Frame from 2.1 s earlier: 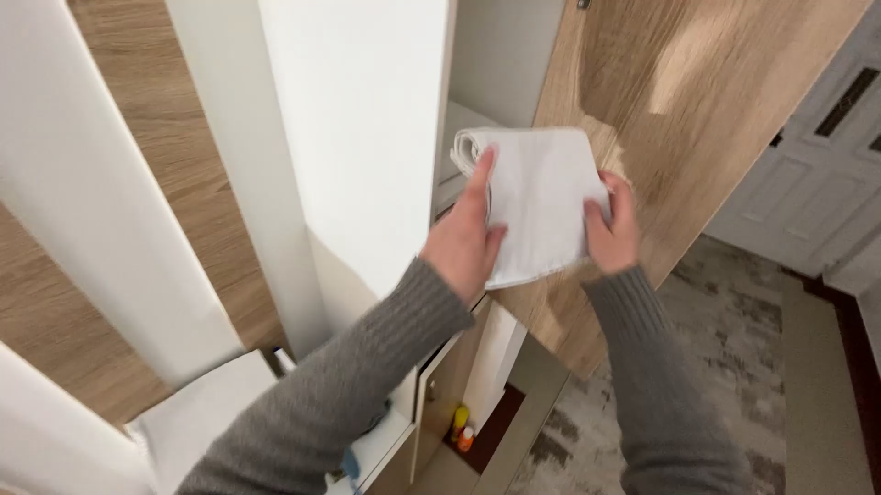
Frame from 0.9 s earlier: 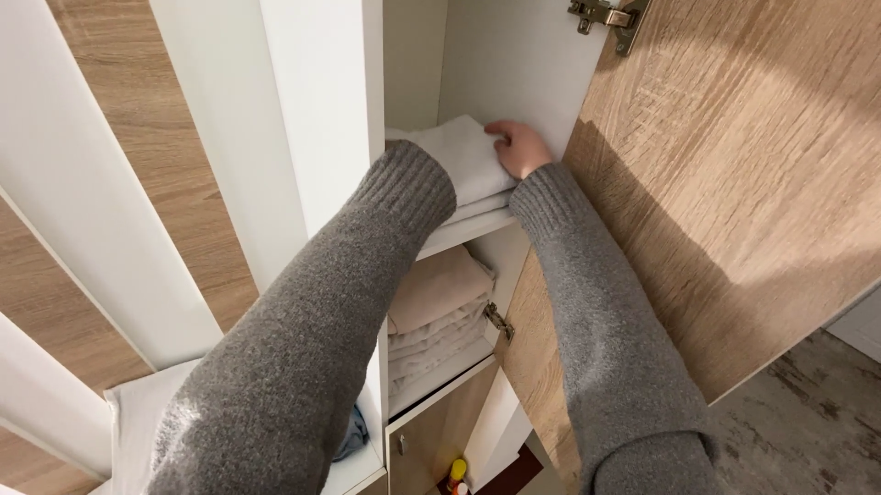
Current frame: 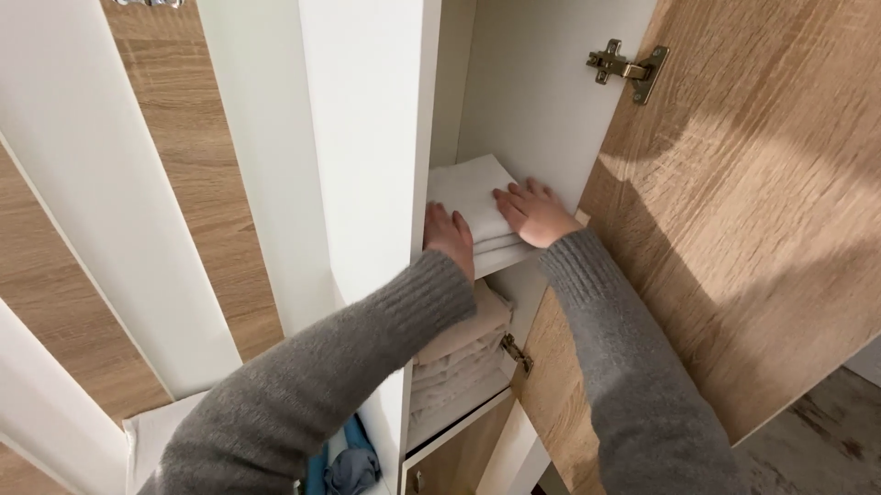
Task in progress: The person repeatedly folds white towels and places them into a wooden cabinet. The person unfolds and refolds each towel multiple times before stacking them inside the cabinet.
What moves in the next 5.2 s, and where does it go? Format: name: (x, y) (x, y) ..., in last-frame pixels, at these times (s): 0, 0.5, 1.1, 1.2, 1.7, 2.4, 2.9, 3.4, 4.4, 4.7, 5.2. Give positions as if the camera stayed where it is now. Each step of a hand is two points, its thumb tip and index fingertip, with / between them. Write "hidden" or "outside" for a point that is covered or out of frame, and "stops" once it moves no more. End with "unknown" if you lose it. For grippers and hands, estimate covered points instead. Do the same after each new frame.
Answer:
white towel: (468, 199) (474, 199) (480, 195) (481, 196) (484, 229) stops
white towel: (158, 437) (158, 437) (158, 437) (158, 437) (158, 437) (158, 437) (144, 475) (123, 475) outside outside outside
left hand: (450, 273)/(459, 213) (360, 457)/(388, 438) (350, 485)/(367, 457) (355, 487)/(366, 456) outside/(318, 461) outside outside (134, 490)/(145, 492) outside outside outside
right hand: (492, 203)/(493, 193) (480, 250)/(464, 210) (427, 259)/(424, 230) (424, 262)/(424, 219) (407, 316)/(403, 284) outside outside outside outside outside outside

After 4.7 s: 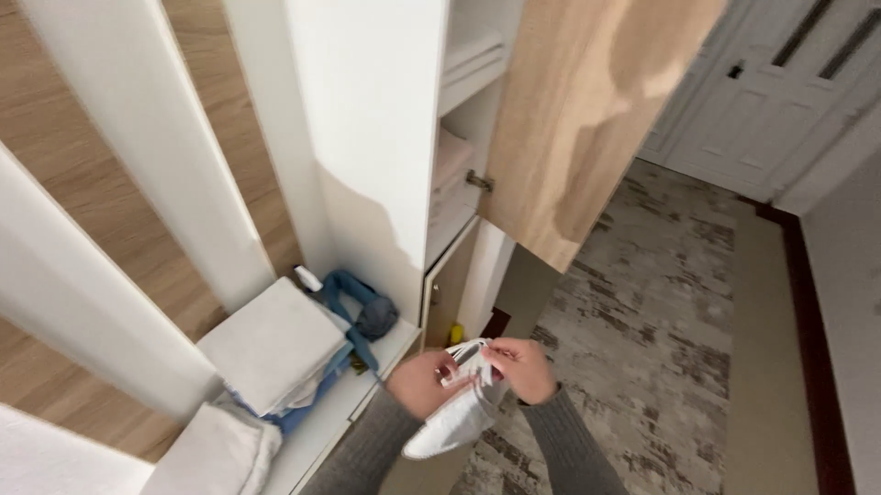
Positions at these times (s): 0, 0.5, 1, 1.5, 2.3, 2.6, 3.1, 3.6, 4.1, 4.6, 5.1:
white towel: (458, 410) (574, 402) (581, 461) (631, 420) (752, 357) (589, 407) (601, 395) (610, 370) (635, 418) (587, 328) (584, 353)
left hand: (478, 374)/(454, 377) (472, 332)/(470, 325) (604, 398)/(590, 357) (616, 461)/(584, 428) (560, 301)/(582, 296) (470, 351)/(474, 345) (478, 310)/(488, 293) (492, 279)/(497, 272) (653, 335)/(663, 328) (472, 231)/(464, 222) (585, 279)/(578, 272)
right hand: (483, 349)/(488, 369) (672, 369)/(671, 370) (596, 375)/(586, 370) (654, 364)/(667, 363) (837, 365)/(846, 352) (681, 419)/(679, 413) (711, 383)/(706, 370) (790, 346)/(785, 337) (635, 300)/(620, 295) (759, 266)/(761, 276) (608, 287)/(617, 285)

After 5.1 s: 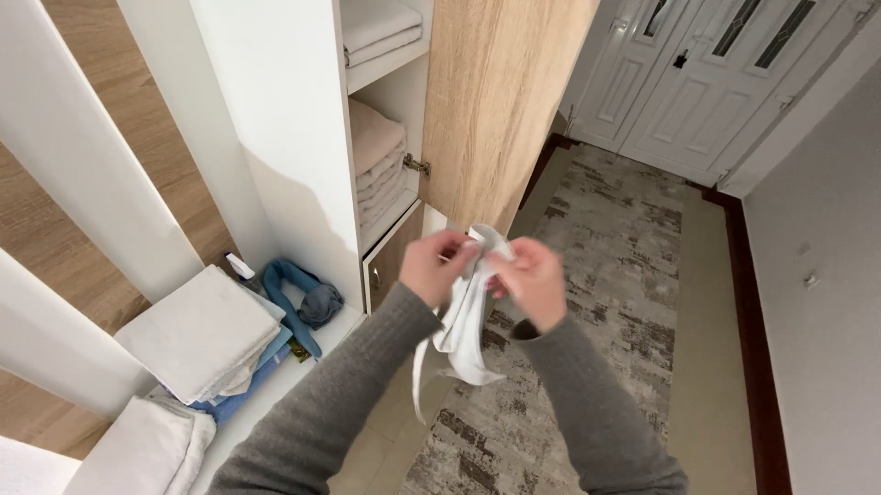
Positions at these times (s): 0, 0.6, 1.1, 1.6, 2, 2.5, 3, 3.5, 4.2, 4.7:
white towel: (465, 316) (437, 357) (420, 312) (423, 280) (414, 294) (404, 368) (386, 327) (330, 295) (53, 97) (205, 340)
left hand: (472, 248)/(468, 242) (466, 285)/(469, 255) (406, 231)/(414, 218) (359, 221)/(358, 204) (366, 239)/(371, 221) (361, 305)/(370, 319) (343, 298)/(337, 290) (265, 269)/(263, 267) outside (211, 435)/(207, 422)
right hand: (492, 254)/(503, 252) (479, 284)/(467, 264) (483, 296)/(494, 286) (496, 230)/(498, 222) (472, 296)/(468, 278) (441, 307)/(445, 319) (438, 297)/(438, 295) (396, 277)/(398, 255) (164, 16)/(196, 45) (291, 359)/(281, 358)

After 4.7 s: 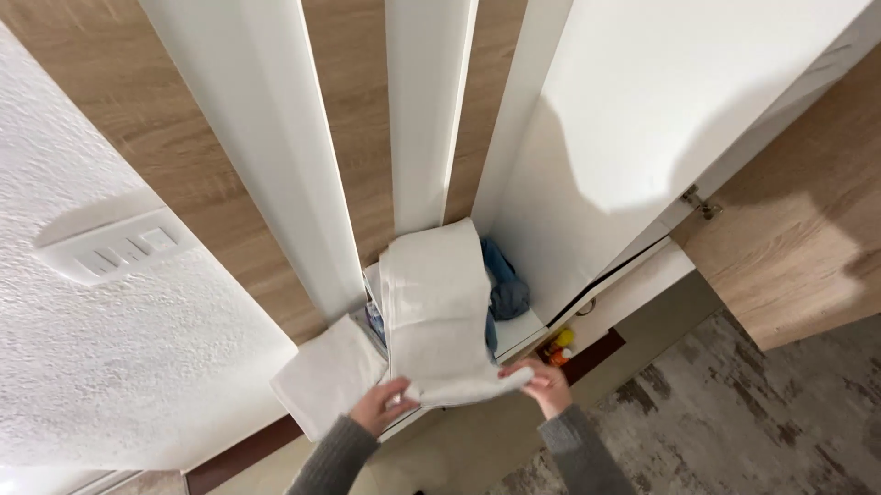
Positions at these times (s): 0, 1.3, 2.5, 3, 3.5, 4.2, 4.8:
white towel: (438, 316) (437, 316) (453, 340) (436, 305) (432, 298) (439, 298) (440, 297)
left hand: (415, 405)/(410, 387) (411, 387)/(372, 373) (411, 428)/(430, 402) (401, 295)/(384, 294) (391, 300)/(384, 301) (425, 289)/(408, 261) (401, 330)/(384, 333)
right hand: (512, 379)/(507, 375) (466, 344)/(469, 336) (514, 404)/(510, 385) (472, 282)/(487, 287) (475, 274)/(476, 288) (451, 275)/(451, 252) (487, 305)/(487, 314)

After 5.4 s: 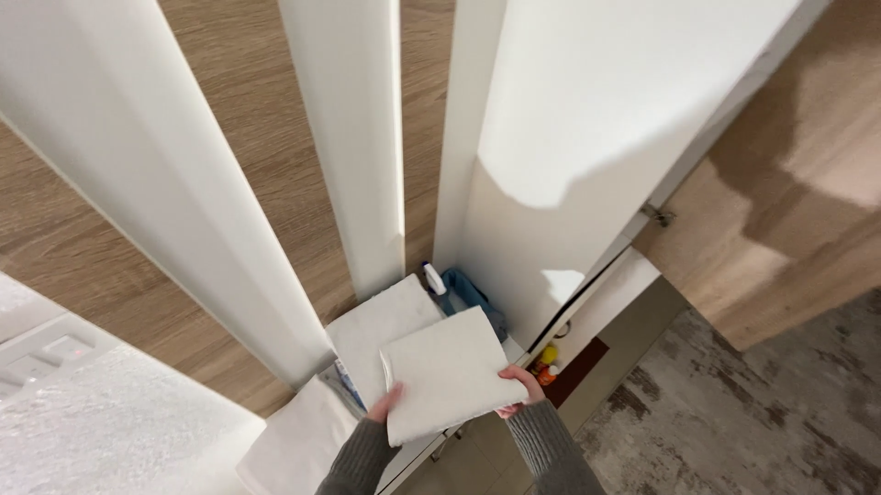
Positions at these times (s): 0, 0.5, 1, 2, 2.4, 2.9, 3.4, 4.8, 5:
white towel: (447, 374) (617, 397) outside (735, 0) (731, 12) (777, 11) (724, 32) (792, 57) (792, 57)
left hand: (399, 383)/(415, 383) (568, 377)/(564, 362) (847, 151)/(775, 153) outside (678, 54)/(641, 0) (708, 80)/(686, 57) (670, 127)/(675, 71) (398, 409)/(390, 389) (379, 409)/(371, 399)
right hand: (498, 374)/(501, 396) (668, 395)/(659, 370) outside outside (741, 2)/outside outside (691, 12)/outside (626, 290)/(618, 275) (526, 367)/(520, 355)

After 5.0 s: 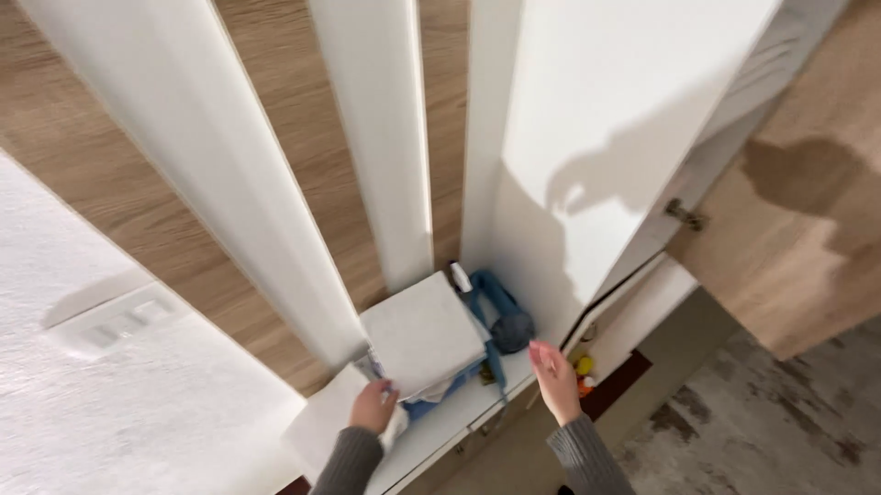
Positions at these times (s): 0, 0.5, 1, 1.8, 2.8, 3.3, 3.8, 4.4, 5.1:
white towel with lace trim: (421, 334) (418, 332) (546, 381) outside outside outside outside outside outside
left hand: (396, 390)/(390, 382) (408, 363)/(403, 377) (549, 357)/(545, 366) outside/(751, 441) outside (729, 372)/(728, 356) (633, 427)/(620, 412) (694, 314)/(674, 309) outside/(867, 405)
right hand: (531, 354)/(528, 344) (501, 388)/(498, 379) (579, 396)/(576, 372) (865, 474)/(854, 446) outside outside outside outside (861, 458)/(875, 435)

